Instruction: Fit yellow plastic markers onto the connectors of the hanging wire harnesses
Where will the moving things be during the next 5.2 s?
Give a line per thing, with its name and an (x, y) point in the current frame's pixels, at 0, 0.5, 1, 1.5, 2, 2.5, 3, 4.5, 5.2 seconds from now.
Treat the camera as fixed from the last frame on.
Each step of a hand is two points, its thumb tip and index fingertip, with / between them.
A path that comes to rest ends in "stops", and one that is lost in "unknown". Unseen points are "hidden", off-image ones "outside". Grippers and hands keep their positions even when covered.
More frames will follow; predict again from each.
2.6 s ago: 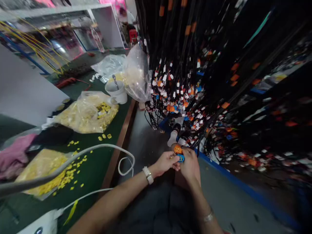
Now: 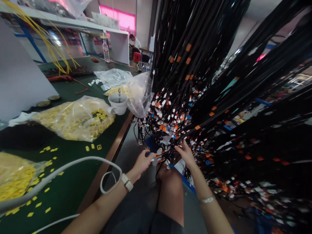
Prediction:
black wire harness with orange and blue connectors: hidden hidden hidden (217, 150) (232, 194) (226, 197) hidden (177, 172) (176, 180)
yellow plastic marker: hidden (151, 161) (150, 162) (153, 167) (155, 170) (154, 170) hidden hidden hidden
left hand: (155, 153)/(152, 152) (159, 160)/(159, 163) (160, 160)/(159, 164) (162, 166)/(162, 170) (165, 170)/(164, 174) (165, 168)/(163, 173) (170, 173)/(174, 180) (166, 164)/(166, 172) (167, 169)/(166, 176)

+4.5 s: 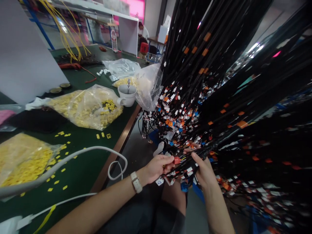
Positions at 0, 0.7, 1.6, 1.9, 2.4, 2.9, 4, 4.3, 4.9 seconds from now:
black wire harness with orange and blue connectors: (184, 166) (183, 173) (179, 186) (175, 181) (174, 175) (176, 180) (183, 184) (181, 184) (176, 183)
left hand: (175, 157)/(174, 165) (175, 162)/(173, 168) (182, 179)/(175, 188) (180, 174)/(175, 182) (176, 167)/(172, 176) (177, 169)/(171, 178) (179, 173)/(170, 178) (177, 168)/(173, 176) (180, 175)/(173, 176)
right hand: (191, 153)/(194, 144) (188, 157)/(187, 151) (186, 154)/(181, 155) (194, 157)/(185, 155) (185, 176)/(187, 171) (188, 181)/(190, 177) (195, 184)/(190, 182) (184, 180)/(180, 174) (178, 171)/(176, 171)

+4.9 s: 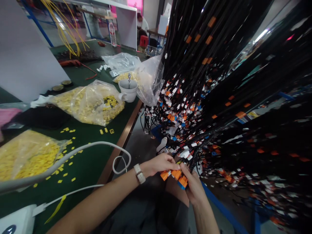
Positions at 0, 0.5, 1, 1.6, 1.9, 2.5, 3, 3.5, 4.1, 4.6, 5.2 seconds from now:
black wire harness with orange and blue connectors: (179, 175) (184, 174) (187, 171) (185, 170) (185, 170) (182, 169) (182, 169) (182, 172) stops
yellow plastic marker: hidden hidden (167, 151) (177, 158) (178, 160) (179, 161) stops
left hand: (182, 167)/(176, 169) (176, 156)/(172, 158) (175, 155)/(173, 150) (179, 163)/(178, 156) (178, 160)/(177, 158) (179, 161)/(176, 159) (180, 162)/(175, 161) (181, 166)/(184, 161) (183, 171)/(184, 162) (183, 170)/(180, 164) (182, 166)/(180, 165)
right hand: (181, 164)/(179, 164) (183, 164)/(182, 164) (187, 163)/(186, 161) (185, 162)/(186, 161) (185, 161)/(185, 161) (183, 161)/(183, 160) (182, 160)/(183, 160) (182, 162)/(183, 162) (181, 161)/(182, 161) stops

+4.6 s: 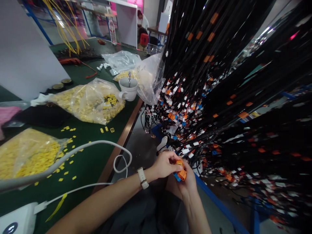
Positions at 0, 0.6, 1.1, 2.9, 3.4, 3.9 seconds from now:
left hand: (184, 169)/(181, 163) (183, 165)/(181, 163) (164, 135)/(163, 126) unknown

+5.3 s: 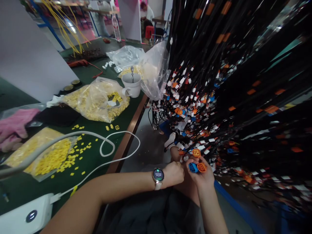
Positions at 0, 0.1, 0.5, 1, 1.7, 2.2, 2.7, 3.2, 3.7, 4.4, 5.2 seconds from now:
yellow plastic marker: (196, 153) (196, 153) (196, 152) (201, 152) (201, 149) (200, 148) (199, 148) (199, 149) stops
yellow plastic marker: hidden hidden hidden (186, 160) (190, 160) (191, 159) (192, 160) (192, 162) stops
left hand: (180, 175)/(180, 175) (180, 174)/(179, 174) (180, 173)/(180, 173) (187, 162)/(188, 159) (192, 160)/(193, 158) (192, 159)/(192, 159) (192, 160)/(191, 159) (192, 161)/(188, 159) (195, 164)/(185, 158) (195, 166)/(185, 160) (194, 159)/(186, 158)

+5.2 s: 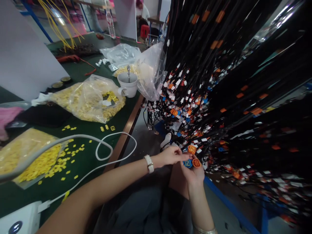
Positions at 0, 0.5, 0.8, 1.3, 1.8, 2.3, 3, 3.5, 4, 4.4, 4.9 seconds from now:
black wire harness with orange and blue connectors: (192, 158) (190, 164) (190, 166) (189, 166) (189, 166) (187, 162) (187, 158) stops
yellow plastic marker: (192, 150) (189, 157) (189, 159) (188, 159) (188, 160) (185, 154) (186, 151) stops
yellow plastic marker: (187, 163) (187, 168) (187, 170) (186, 170) (186, 170) (183, 166) hidden hidden hidden hidden hidden
yellow plastic marker: (113, 128) (113, 128) hidden hidden hidden (171, 138) (187, 160) (188, 161) (188, 162) (190, 164) (191, 164)
left hand: (189, 159)/(182, 158) (155, 115)/(154, 113) unknown
right hand: (190, 153)/(193, 154) (190, 159)/(191, 157) (191, 161)/(190, 157) (191, 160)/(191, 159) (191, 161)/(191, 159) (188, 157)/(188, 156) unknown

